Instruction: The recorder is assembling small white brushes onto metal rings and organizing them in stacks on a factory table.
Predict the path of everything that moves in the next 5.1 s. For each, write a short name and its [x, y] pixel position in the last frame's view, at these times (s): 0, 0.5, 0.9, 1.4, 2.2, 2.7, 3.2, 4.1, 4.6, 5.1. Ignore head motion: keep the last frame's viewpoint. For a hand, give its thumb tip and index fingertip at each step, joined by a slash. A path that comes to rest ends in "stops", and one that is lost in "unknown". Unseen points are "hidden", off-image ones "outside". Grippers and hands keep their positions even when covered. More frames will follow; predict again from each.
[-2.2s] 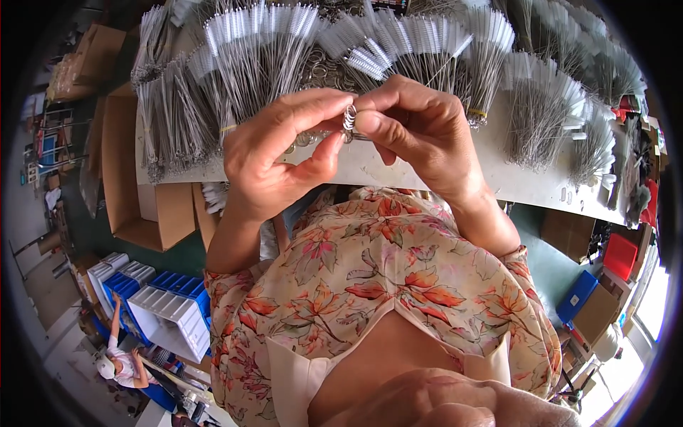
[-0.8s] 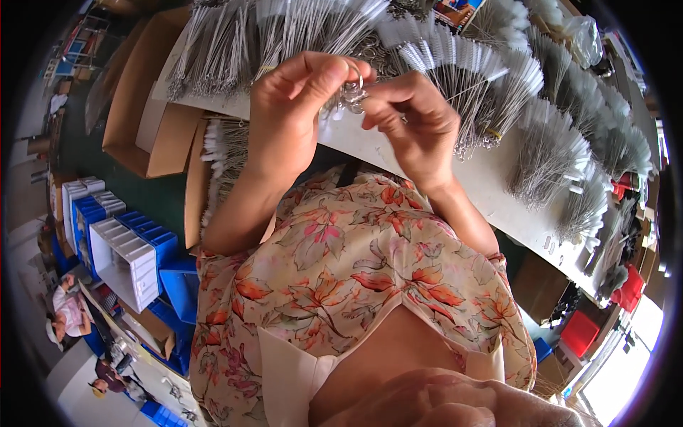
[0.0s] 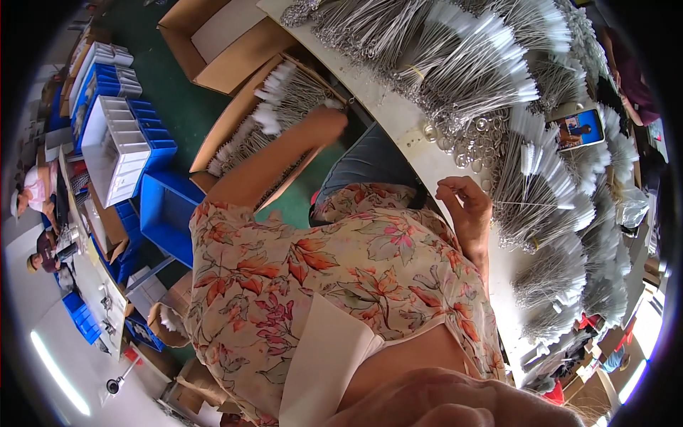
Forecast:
bunch of large white brushes: hidden hidden hidden hidden hidden hidden hidden [581, 142] [481, 49] [533, 124]
left hand: [338, 134]/[334, 132] [251, 77]/[256, 72] outside outside [541, 39]/[532, 32] [566, 50]/[557, 25] [510, 14]/[504, 24] [566, 171]/[581, 161] [497, 68]/[496, 81] [551, 137]/[554, 129]
right hand: [440, 191]/[440, 185] [441, 189]/[439, 181] [559, 213]/[563, 205] [601, 154]/[597, 153] [620, 211]/[617, 210] [592, 189]/[592, 189] [621, 249]/[619, 250] [577, 165]/[573, 143] [566, 148]/[560, 118] [553, 186]/[548, 165]

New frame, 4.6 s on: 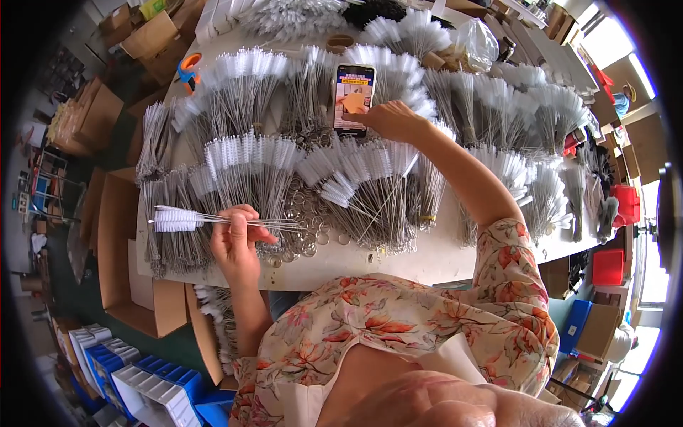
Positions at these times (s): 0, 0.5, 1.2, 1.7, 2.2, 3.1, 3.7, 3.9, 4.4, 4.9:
bunch of large white brushes: [219, 220] [262, 230] [228, 246] [225, 240] [307, 227] [373, 260] [402, 274] [381, 274] [384, 282] [381, 283]
metal split ring: hidden hidden hidden hidden hidden hidden [336, 251] [347, 266] [351, 270] [349, 275]
left hand: [235, 215]/[246, 215] [281, 214]/[283, 200] [236, 234]/[241, 225] [232, 228]/[237, 221] [311, 211]/[307, 198] [371, 310]/[367, 301] [332, 254]/[327, 253] [341, 266]/[339, 268] [347, 268]/[353, 259] [345, 271]/[348, 263]
right hand: [376, 119]/[346, 113] [346, 204]/[335, 193] [355, 80]/[352, 70] [364, 70]/[360, 53] [327, 177]/[309, 184] [372, 300]/[368, 305] [381, 273]/[378, 270] [364, 274]/[360, 271] [359, 289]/[354, 285] [357, 292]/[353, 287]

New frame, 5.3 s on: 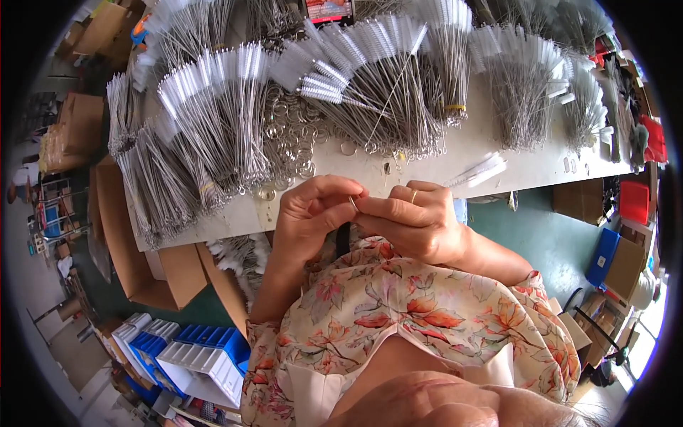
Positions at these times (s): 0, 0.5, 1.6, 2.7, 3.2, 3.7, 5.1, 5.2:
bunch of large white brushes: [438, 188] [378, 187] [344, 192] [375, 183] [369, 183] stops
metal split ring: [352, 203] [339, 191] [331, 189] [307, 190] stops
bunch of thin white brushes: hidden hidden hidden hidden hidden [557, 57] [582, 94] [587, 95]
left hand: [350, 206]/[353, 189] [341, 200]/[331, 174] [326, 198]/[321, 175] [229, 100]/[219, 108] [173, 106]/[177, 105] [152, 185]/[150, 191] [121, 173]/[125, 164] [122, 171]/[128, 161]
right hand: [389, 230]/[371, 216] [380, 199]/[375, 194] [350, 198]/[347, 198] [336, 180]/[328, 177] [427, 59]/[431, 51] [547, 59]/[540, 54] [574, 84]/[576, 82] [579, 85]/[581, 84]

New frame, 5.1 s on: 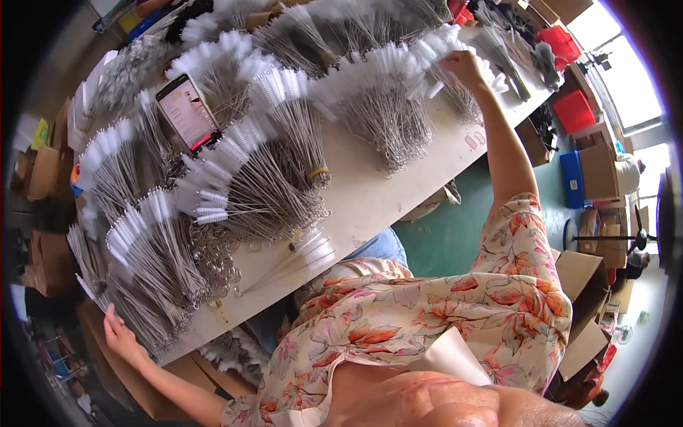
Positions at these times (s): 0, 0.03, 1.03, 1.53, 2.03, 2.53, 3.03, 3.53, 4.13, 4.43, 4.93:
bunch of large white brushes: [290, 265] [290, 265] [290, 265] [290, 265] [290, 265] [294, 271] [250, 303] [223, 308] [225, 324] [222, 344] [221, 364]
metal split ring: [237, 291] [237, 291] [237, 291] [237, 291] [234, 297] [231, 303] [236, 311] [213, 313] [204, 323] [202, 343] [194, 368]
bunch of thin white brushes: [454, 64] [460, 60] [329, 239] [315, 260] [398, 200] [261, 306] [264, 304] [225, 315] [231, 324] [214, 345] [224, 371]
left hand: [107, 318]/[107, 309] [106, 316]/[108, 307] [332, 237]/[324, 226] [322, 276]/[309, 253] [244, 291]/[230, 286] [231, 304]/[231, 298] [231, 312]/[232, 301] [211, 312]/[193, 303] [191, 323]/[198, 319] [185, 352]/[189, 334] [180, 372]/[190, 361]
right hand: [441, 60]/[443, 57] [447, 57]/[450, 55] [325, 161]/[309, 172] [321, 256]/[322, 258] [401, 197]/[399, 194] [267, 306]/[266, 301] [264, 303]/[268, 304] [222, 311]/[223, 307] [224, 317]/[220, 312] [221, 340]/[216, 334] [217, 359]/[211, 352]

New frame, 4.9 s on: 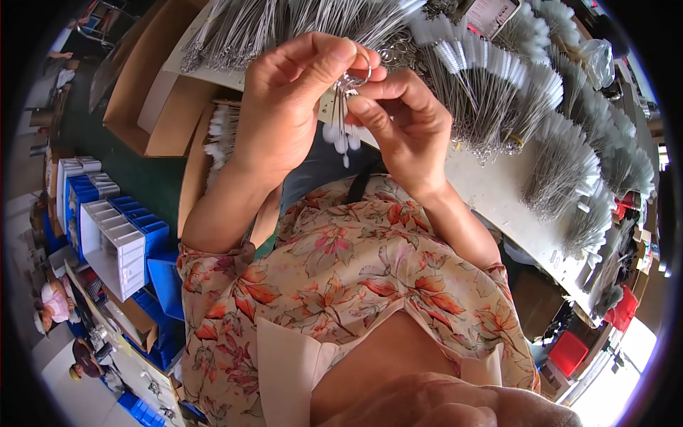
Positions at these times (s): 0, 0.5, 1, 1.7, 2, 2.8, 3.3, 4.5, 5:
bunch of large white brushes: [343, 112] [277, 169] hidden hidden hidden hidden hidden hidden hidden
metal split ring: [356, 69] [298, 166] hidden hidden hidden hidden hidden hidden hidden
bunch of large white brushes: hidden hidden hidden hidden hidden hidden hidden [629, 95] [460, 93]
left hand: [339, 49]/[362, 62] [304, 157]/[301, 158] [290, 153]/[289, 142] outside outside outside outside [466, 4]/[477, 11] [479, 75]/[490, 62]
right hand: [348, 105]/[354, 93] [360, 143]/[359, 142] [417, 114]/[412, 107] [532, 32]/[521, 15] [531, 26]/[530, 29] [562, 83]/[564, 87] [582, 79]/[583, 84] [625, 89]/[607, 78] [520, 65]/[497, 53]

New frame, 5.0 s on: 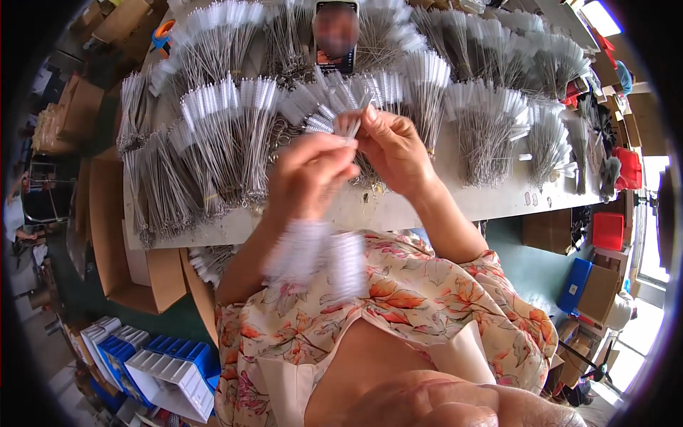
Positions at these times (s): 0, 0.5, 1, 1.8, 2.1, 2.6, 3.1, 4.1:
bunch of large white brushes: [331, 192] [390, 191] [394, 226] [358, 183] [344, 185] [383, 202] [404, 190] [365, 206]
metal split ring: hidden hidden hidden [338, 176] [337, 171] [345, 185] [334, 192] [311, 205]
left hand: [339, 156]/[339, 140] [392, 221]/[381, 136] [365, 221]/[363, 204] [334, 158]/[331, 178] [333, 159]/[338, 171] [339, 181]/[345, 171] [331, 198]/[340, 172] [306, 208]/[309, 188]
right hand: [369, 114]/[344, 115] [351, 195]/[346, 193] [382, 219]/[381, 226] [360, 178]/[354, 183] [344, 188]/[340, 190] [352, 211]/[349, 201] [351, 214]/[345, 206] [329, 223]/[326, 217]

